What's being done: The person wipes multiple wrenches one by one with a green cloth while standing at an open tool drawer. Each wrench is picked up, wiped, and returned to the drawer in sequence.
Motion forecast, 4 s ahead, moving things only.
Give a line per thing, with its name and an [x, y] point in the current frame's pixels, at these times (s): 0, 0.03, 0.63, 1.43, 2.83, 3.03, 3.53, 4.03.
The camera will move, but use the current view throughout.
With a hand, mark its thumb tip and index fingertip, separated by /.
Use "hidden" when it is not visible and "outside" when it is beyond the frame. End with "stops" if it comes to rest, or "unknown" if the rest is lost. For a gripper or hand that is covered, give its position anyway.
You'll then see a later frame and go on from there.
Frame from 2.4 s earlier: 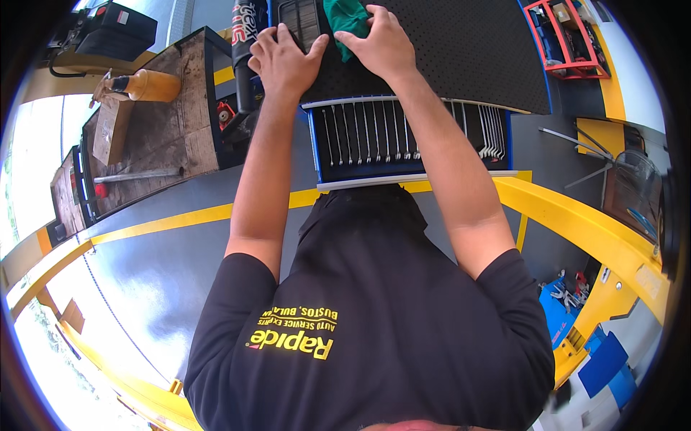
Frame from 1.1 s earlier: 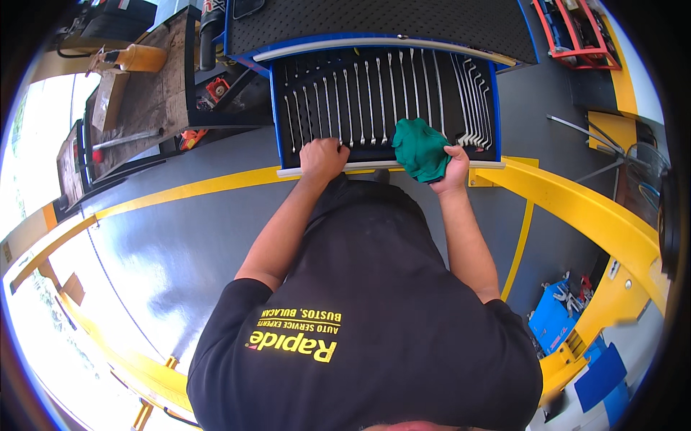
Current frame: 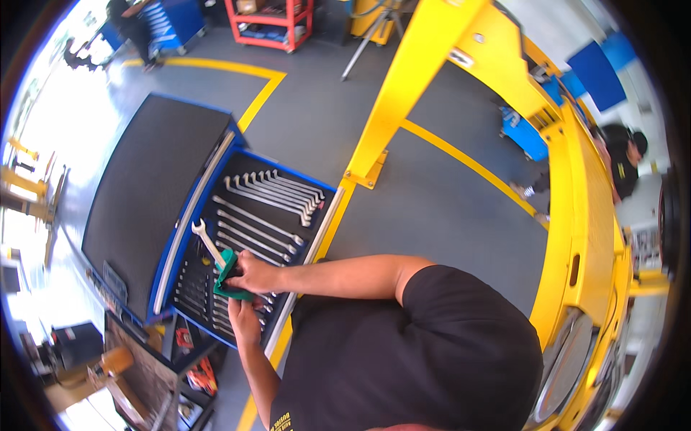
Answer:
green cloth: [229, 278] [221, 272] [207, 269] [215, 216] [228, 313] [206, 301] [284, 253] [289, 248]
silver combination wrench: [216, 254] [210, 254] [195, 234] [228, 260] [172, 310] [169, 322] [237, 315] [237, 296]
left hand: [243, 292]/[249, 290] [241, 290]/[248, 289] [223, 283]/[229, 283] [239, 287]/[250, 291] [169, 317]/[163, 307] [161, 335]/[158, 329] [225, 310]/[218, 306] [227, 288]/[213, 283]
right hand: [227, 281]/[228, 262] [223, 273]/[228, 257] [202, 262]/[203, 255] [209, 194]/[206, 204] [229, 312]/[226, 314] [207, 305]/[203, 306] [277, 253]/[276, 247] [283, 245]/[283, 238]

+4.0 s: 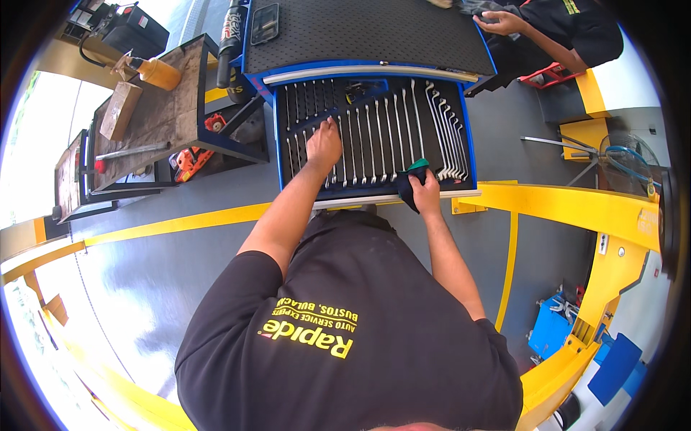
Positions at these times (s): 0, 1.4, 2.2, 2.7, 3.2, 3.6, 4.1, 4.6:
green cloth: [411, 181] [399, 172] [378, 184] [369, 193] [342, 183] [328, 144] [322, 175] [348, 156]
silver combination wrench: [343, 151] [343, 151] [399, 139] [334, 163] [302, 149] [278, 136] [275, 138] [333, 107]
left hand: [335, 137]/[329, 121] [338, 181]/[330, 180] [377, 198]/[369, 191] [286, 123]/[304, 141] [278, 116]/[287, 134] [238, 121]/[254, 127] [250, 115]/[252, 124] [308, 122]/[310, 104]
right hand: [412, 175]/[416, 171] [400, 173]/[405, 166] [382, 166]/[373, 164] [368, 189]/[363, 181] [349, 184]/[347, 168] [331, 156]/[331, 143] [321, 174]/[320, 163] [344, 141]/[340, 148]

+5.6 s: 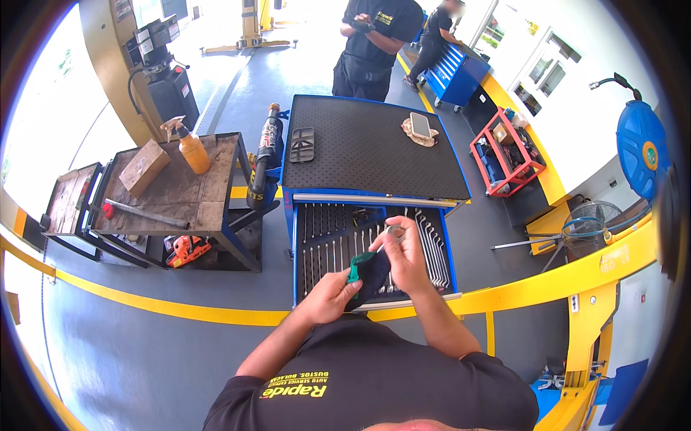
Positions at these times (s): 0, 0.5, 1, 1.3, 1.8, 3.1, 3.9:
green cloth: [368, 276] [361, 291] [342, 272] [342, 265] [304, 230] [306, 264] [325, 287]
silver combination wrench: [380, 248] [378, 256] [359, 256] [357, 282] [346, 266] [370, 262] [344, 258]
left hand: [361, 280]/[361, 279] [354, 308]/[354, 298] [344, 275]/[341, 278] [351, 260]/[351, 255] [309, 229]/[311, 230] [310, 270]/[305, 265] [325, 295]/[319, 289]
right hand: [385, 239]/[387, 223] [394, 224]/[392, 205] [363, 226]/[361, 218] [353, 245]/[355, 224] [344, 284]/[342, 291] [375, 279]/[377, 275] [346, 279]/[349, 257]

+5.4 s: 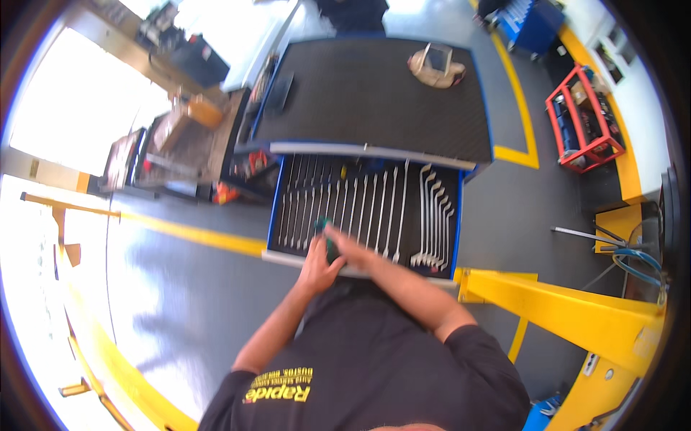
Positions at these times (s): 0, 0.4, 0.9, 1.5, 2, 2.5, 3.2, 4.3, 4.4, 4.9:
green cloth: [325, 237] [424, 221] [420, 242] [407, 250] [339, 238] [336, 264] [351, 265] [360, 243] [357, 242] [364, 241]
silver combination wrench: [343, 208] [343, 208] [343, 208] [343, 208] [356, 204] [295, 232] [316, 229] [349, 196] [360, 188] [398, 214]
left hand: [339, 259]/[326, 239] [315, 255]/[312, 232] [319, 252]/[322, 217] [329, 243]/[321, 243] [347, 252]/[335, 252] [280, 214]/[293, 216] [315, 218]/[316, 214] [350, 245]/[353, 221] [358, 258]/[360, 231] [364, 259]/[369, 252]
right hand: [328, 226]/[321, 232] [440, 208]/[424, 203] [442, 231]/[421, 224] [423, 243]/[408, 239] [346, 235]/[335, 234] [346, 265]/[336, 253] [362, 266]/[351, 253] [366, 235]/[355, 230] [364, 238]/[356, 229] [379, 239]/[383, 212]

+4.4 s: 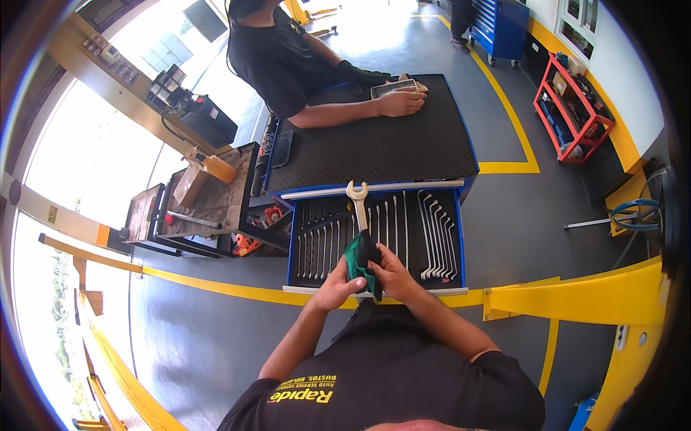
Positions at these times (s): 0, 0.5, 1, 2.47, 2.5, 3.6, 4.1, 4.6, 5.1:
green cloth: [363, 264] [370, 263] [378, 275] [275, 253] [276, 253] [292, 261] [265, 249] [306, 272] [306, 265]
silver combination wrench: [361, 218] [397, 235] [404, 246] [321, 298] [320, 299] [331, 298] [347, 281] [328, 282] [351, 257]
left hand: [364, 277]/[365, 255] [371, 279]/[376, 273] [374, 290]/[379, 277] [284, 251]/[283, 246] [284, 251]/[283, 246] [300, 256]/[301, 259] [271, 247]/[277, 244] [314, 271]/[324, 263] [296, 273]/[318, 268]
right hand: [368, 260]/[360, 253] [381, 258]/[381, 234] [415, 230]/[422, 203] [323, 321]/[328, 320] [322, 322]/[327, 321] [337, 318]/[337, 302] [357, 314]/[360, 300] [340, 313]/[342, 291] [348, 298]/[357, 274]

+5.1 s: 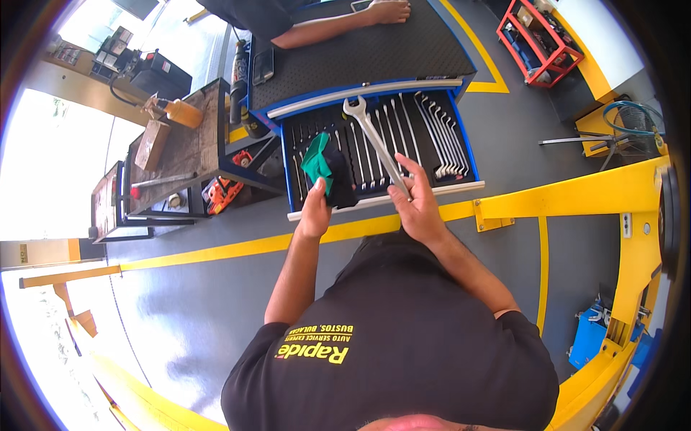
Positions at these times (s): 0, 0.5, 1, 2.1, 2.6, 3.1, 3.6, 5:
green cloth: [326, 169] [367, 178] [374, 184] [357, 174] [360, 168] [338, 178] [344, 159] [365, 181]
silver combination wrench: [379, 149] [402, 126] [391, 132] [331, 163] [339, 157] [340, 159] [342, 150] [357, 153]
left hand: [317, 180]/[339, 172] [338, 176]/[363, 175] [360, 170]/[385, 164] [342, 165]/[349, 156] [347, 162]/[356, 159] [343, 182]/[336, 183] [344, 164]/[337, 148] [366, 190]/[358, 176]
right hand: [389, 192]/[392, 165] [397, 173]/[394, 166] [399, 169]/[408, 154] [373, 182]/[367, 188] [374, 187]/[366, 195] [421, 187]/[423, 173] [420, 190]/[423, 174] [421, 192]/[423, 176]

